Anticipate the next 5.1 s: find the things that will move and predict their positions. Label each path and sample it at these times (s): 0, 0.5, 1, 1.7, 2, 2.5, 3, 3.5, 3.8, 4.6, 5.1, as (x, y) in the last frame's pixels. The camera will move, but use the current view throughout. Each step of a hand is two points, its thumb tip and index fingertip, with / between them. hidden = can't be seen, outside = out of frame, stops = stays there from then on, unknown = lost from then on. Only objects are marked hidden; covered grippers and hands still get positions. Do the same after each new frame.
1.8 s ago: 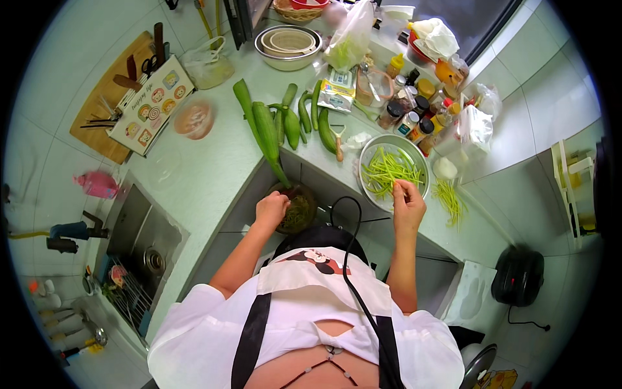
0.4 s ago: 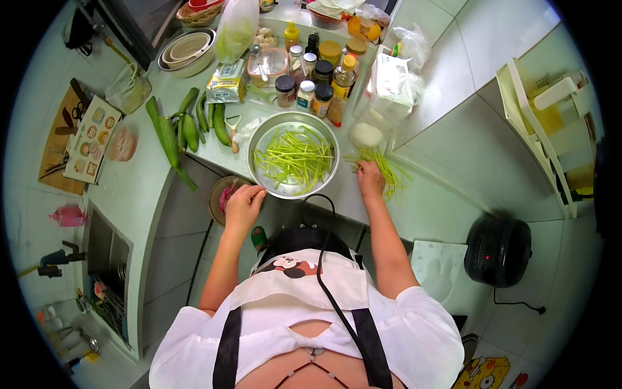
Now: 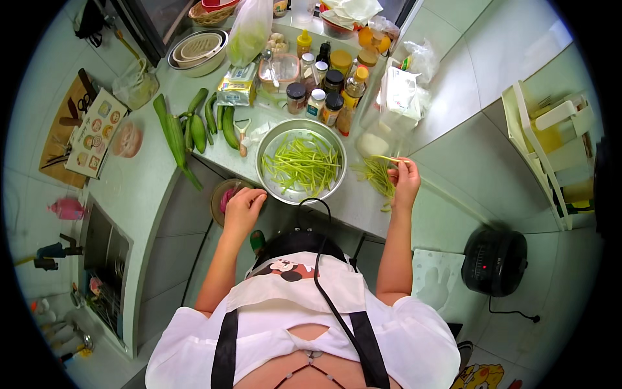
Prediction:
thin green vegetable stem: (388, 159) (334, 168) (265, 173) (200, 183) (203, 186) (205, 192) (244, 142) (277, 141) (271, 152) (264, 172) (263, 177)
left hand: (263, 197)/(263, 194) (244, 183)/(244, 169) (226, 180)/(228, 172) (181, 164)/(191, 160) (184, 169)/(192, 165) (189, 174)/(193, 171) (210, 185)/(210, 181) (208, 194)/(207, 193) (211, 198)/(207, 199) (235, 191)/(235, 181) (234, 183)/(232, 178)
right hand: (400, 162)/(397, 160) (363, 158)/(357, 152) (287, 152)/(280, 147) (229, 198)/(222, 193) (232, 196)/(228, 191) (223, 204)/(227, 201) (247, 167)/(245, 172) (260, 158)/(257, 158) (261, 158)/(257, 154) (250, 181)/(249, 174) (257, 191)/(255, 182)

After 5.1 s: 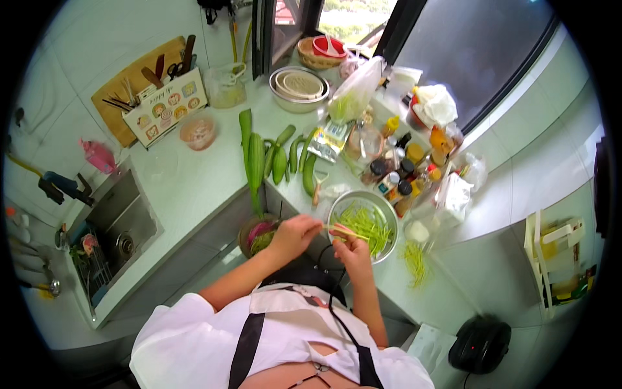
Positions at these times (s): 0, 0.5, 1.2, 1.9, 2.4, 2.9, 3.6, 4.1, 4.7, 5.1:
thin green vegetable stem: (346, 232) (338, 227) (324, 235) (323, 240) (322, 237) (329, 235) (321, 236) (325, 236) (331, 236) (331, 239)
left hand: (320, 229)/(318, 224) (310, 218)/(313, 213) (319, 227)/(319, 215) (318, 234)/(325, 217) (313, 226)/(321, 223) (314, 225)/(316, 205) (319, 237)/(325, 208) (320, 233)/(327, 217) (320, 233)/(330, 218) (317, 229)/(324, 226)
right hand: (335, 242)/(334, 233) (357, 243)/(353, 236) (339, 248)/(340, 246) (340, 249)/(341, 248) (341, 248)/(341, 247) (340, 249)/(341, 248) (337, 252)/(337, 252) (341, 247)/(342, 246) (349, 244)/(347, 243) (347, 243)/(345, 242)

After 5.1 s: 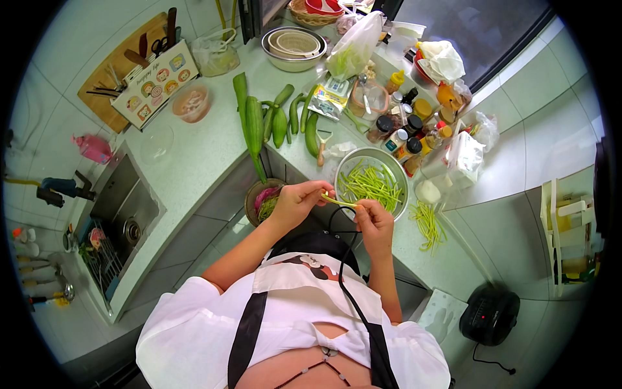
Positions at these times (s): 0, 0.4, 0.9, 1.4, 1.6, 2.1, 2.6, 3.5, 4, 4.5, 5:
thin green vegetable stem: (339, 202) (378, 185) (393, 191) (381, 197) hidden hidden hidden hidden hidden hidden hidden
thin green vegetable stem: hidden hidden hidden hidden hidden hidden (429, 228) (361, 197) (301, 179) (293, 188) (295, 196)
left hand: (324, 192)/(331, 189) (315, 199)/(316, 193) (273, 198)/(275, 193) (264, 190)/(266, 184) (271, 188)/(271, 182) (330, 195)/(328, 190) (346, 214)/(345, 209) (324, 191)/(329, 177) (279, 170)/(283, 161) (279, 185)/(286, 168) (280, 197)/(286, 161)
right hand: (356, 206)/(354, 205) (379, 200)/(377, 198) (394, 203)/(393, 202) (386, 206)/(388, 204) (390, 213)/(393, 208) (422, 229)/(426, 224) (432, 232)/(433, 230) (380, 207)/(382, 203) (319, 205)/(320, 197) (305, 211)/(305, 203) (313, 218)/(314, 209)

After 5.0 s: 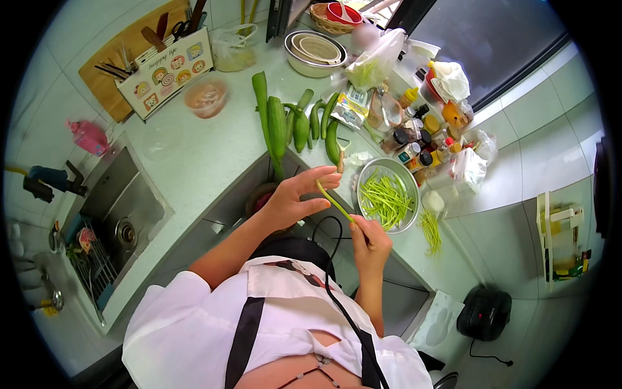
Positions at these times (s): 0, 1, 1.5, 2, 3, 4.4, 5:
thin green vegetable stem: (334, 202) (341, 202) (357, 212) (354, 209) (350, 232) (318, 207) (311, 209)
left hand: (325, 204)/(332, 167) (333, 183)/(337, 183) (344, 198)/(353, 178) (341, 197)/(346, 185) (347, 217)/(345, 218) (311, 195)/(320, 187) (309, 201)/(305, 195)
right hand: (352, 224)/(354, 216) (349, 221)/(352, 214) (366, 230)/(369, 224) (360, 229)/(362, 222) (359, 244)/(360, 240) (323, 221)/(326, 218) (318, 218)/(320, 214)

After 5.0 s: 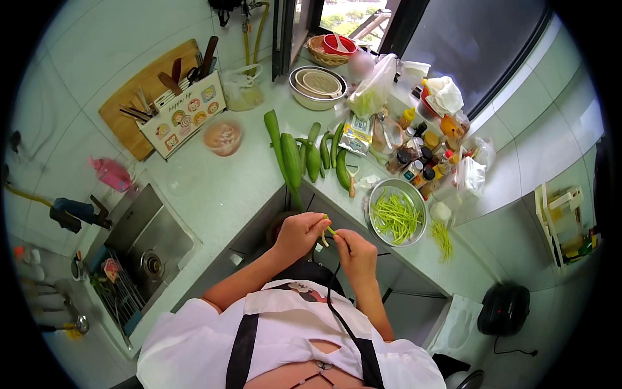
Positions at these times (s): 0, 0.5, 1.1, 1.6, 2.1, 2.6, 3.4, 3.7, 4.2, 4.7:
thin green vegetable stem: (330, 230) (323, 221) (361, 207) (390, 213) (373, 223) (357, 220) (348, 231) (354, 234) (341, 225) (337, 231)
left hand: (328, 224)/(324, 219) (313, 219)/(317, 211) (320, 241)/(328, 235) (317, 236)/(314, 234) (347, 229)/(346, 225) (340, 228)/(335, 227) (333, 233)/(331, 230) (338, 240)/(337, 237) (334, 215)/(336, 211) (335, 225)/(334, 218)
right hand: (337, 237)/(338, 234) (330, 231)/(331, 227) (360, 212)/(358, 214) (385, 217)/(380, 215) (374, 222)/(372, 218) (356, 219)/(355, 216) (366, 228)/(363, 227) (367, 226)/(363, 228) (343, 240)/(343, 240) (343, 240)/(344, 239)

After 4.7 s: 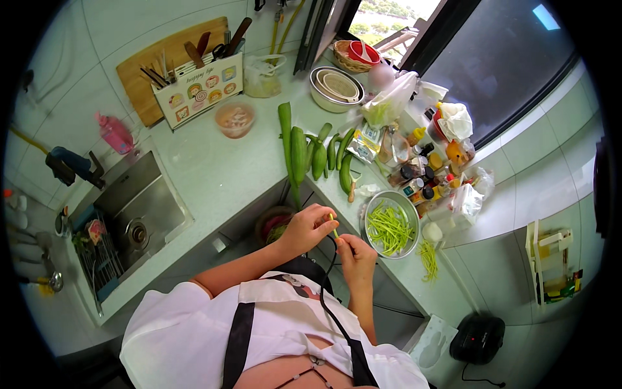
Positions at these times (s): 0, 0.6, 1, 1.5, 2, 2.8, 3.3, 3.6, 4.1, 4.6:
thin green vegetable stem: (334, 230) (330, 236) (340, 234) (337, 235) (336, 234) (380, 246) (387, 250) (387, 243) hidden hidden
left hand: (334, 223)/(333, 216) (330, 227)/(329, 226) (334, 236)/(331, 231) (330, 228)/(332, 229) (327, 243)/(330, 242) (293, 230)/(298, 229) (299, 212)/(304, 211) (335, 220)/(337, 217) (368, 238)/(369, 235) (362, 242)/(362, 239)
right hand: (339, 240)/(340, 239) (336, 242)/(337, 241) (344, 242)/(344, 242) (344, 243)/(345, 243) (348, 240)/(350, 241) (379, 254)/(375, 254) (387, 258)/(387, 255) (390, 250)/(391, 247) (416, 267)/(420, 265) (413, 261)/(418, 260)

